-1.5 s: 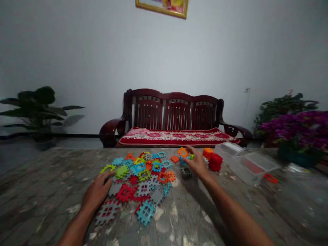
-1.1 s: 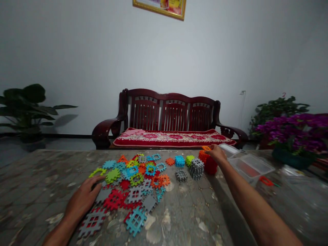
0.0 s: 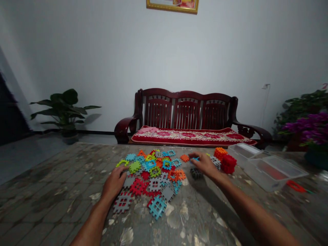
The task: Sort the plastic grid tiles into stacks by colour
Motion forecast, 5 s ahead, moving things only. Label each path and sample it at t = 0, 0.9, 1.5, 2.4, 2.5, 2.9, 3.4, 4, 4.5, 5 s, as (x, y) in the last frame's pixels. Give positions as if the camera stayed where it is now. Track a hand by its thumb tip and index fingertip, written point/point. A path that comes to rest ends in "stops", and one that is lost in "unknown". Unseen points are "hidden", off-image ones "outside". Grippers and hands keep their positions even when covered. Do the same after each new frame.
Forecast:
red grid tile: (139, 187) (138, 184) (160, 169) (235, 177) (235, 177) (236, 179) stops
right hand: (193, 159)/(188, 156) (143, 183)/(144, 176) (160, 177)/(158, 162) (233, 179)/(237, 170) (232, 179)/(236, 171) (243, 175)/(241, 169) (221, 177)/(217, 173) (211, 177)/(224, 163) (210, 173)/(224, 161) (208, 168)/(219, 160)

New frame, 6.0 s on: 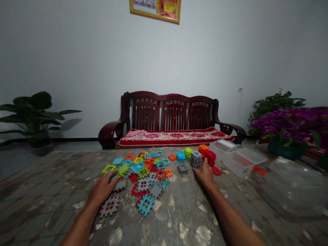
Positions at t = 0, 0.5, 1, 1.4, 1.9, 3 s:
red grid tile: (216, 171) (216, 171) (216, 171) (216, 171) (216, 171) (209, 167)
right hand: (196, 168)/(205, 159) (181, 172)/(189, 160) (182, 167)/(188, 158) (181, 165)/(186, 156) (182, 172)/(188, 160) (206, 163)/(217, 158)

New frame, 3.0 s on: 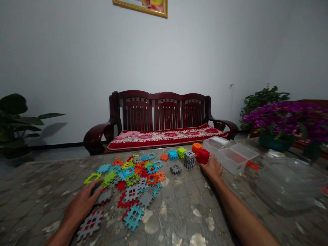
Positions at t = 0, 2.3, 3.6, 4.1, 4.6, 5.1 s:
red grid tile: (203, 166) (208, 169) (208, 172) stops
right hand: (200, 162)/(211, 156) (209, 171)/(212, 164) (177, 187)/(171, 182) (136, 218)/(138, 200) (150, 174)/(147, 173) (152, 171)/(151, 173)

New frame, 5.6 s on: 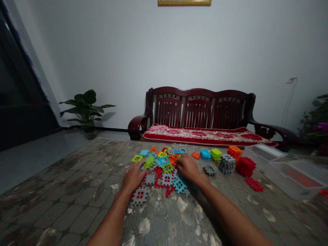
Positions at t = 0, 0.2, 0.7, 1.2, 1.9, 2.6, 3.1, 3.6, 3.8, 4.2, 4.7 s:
solid orange grid tile: hidden hidden hidden hidden (176, 160) (176, 160) (176, 160) (175, 162) (175, 162) (174, 160) (196, 153)
right hand: (179, 164)/(177, 165) (177, 161)/(174, 158) (172, 163)/(167, 161) (170, 161)/(170, 162) (195, 159)/(190, 158) (196, 163)/(192, 163) (162, 171)/(167, 163) (182, 163)/(177, 160) (179, 168)/(178, 165) (176, 164)/(173, 160) (194, 154)/(196, 154)

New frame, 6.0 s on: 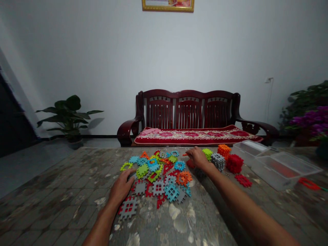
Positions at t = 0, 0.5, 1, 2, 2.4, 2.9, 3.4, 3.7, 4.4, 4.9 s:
solid orange grid tile: (190, 155) (188, 162) stops
blue open-frame grid tile: (179, 165) (179, 165) (179, 165) (179, 165) (179, 165) (177, 164) (179, 165) (181, 167) (181, 171) (194, 150)
right hand: (188, 155)/(187, 157) (193, 163)/(188, 162) (185, 161)/(181, 156) (192, 164)/(185, 158) (188, 162)/(183, 156) (178, 167)/(176, 164) (182, 160)/(177, 163) (181, 168)/(177, 163) (182, 176)/(183, 167) (194, 152)/(198, 146)

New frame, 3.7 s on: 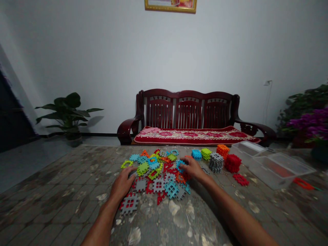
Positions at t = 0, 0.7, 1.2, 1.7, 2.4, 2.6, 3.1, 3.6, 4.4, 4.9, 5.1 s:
blue open-frame grid tile: (181, 165) (181, 169) (194, 149) (195, 152) stops
right hand: (181, 166)/(177, 162) (181, 174)/(182, 166) (194, 151)/(198, 146) (199, 150)/(198, 144) (200, 157)/(192, 146) (196, 158)/(189, 146) (187, 161)/(182, 153) (187, 162)/(180, 155) (169, 183)/(171, 172) (175, 176)/(172, 164) (195, 173)/(195, 160)

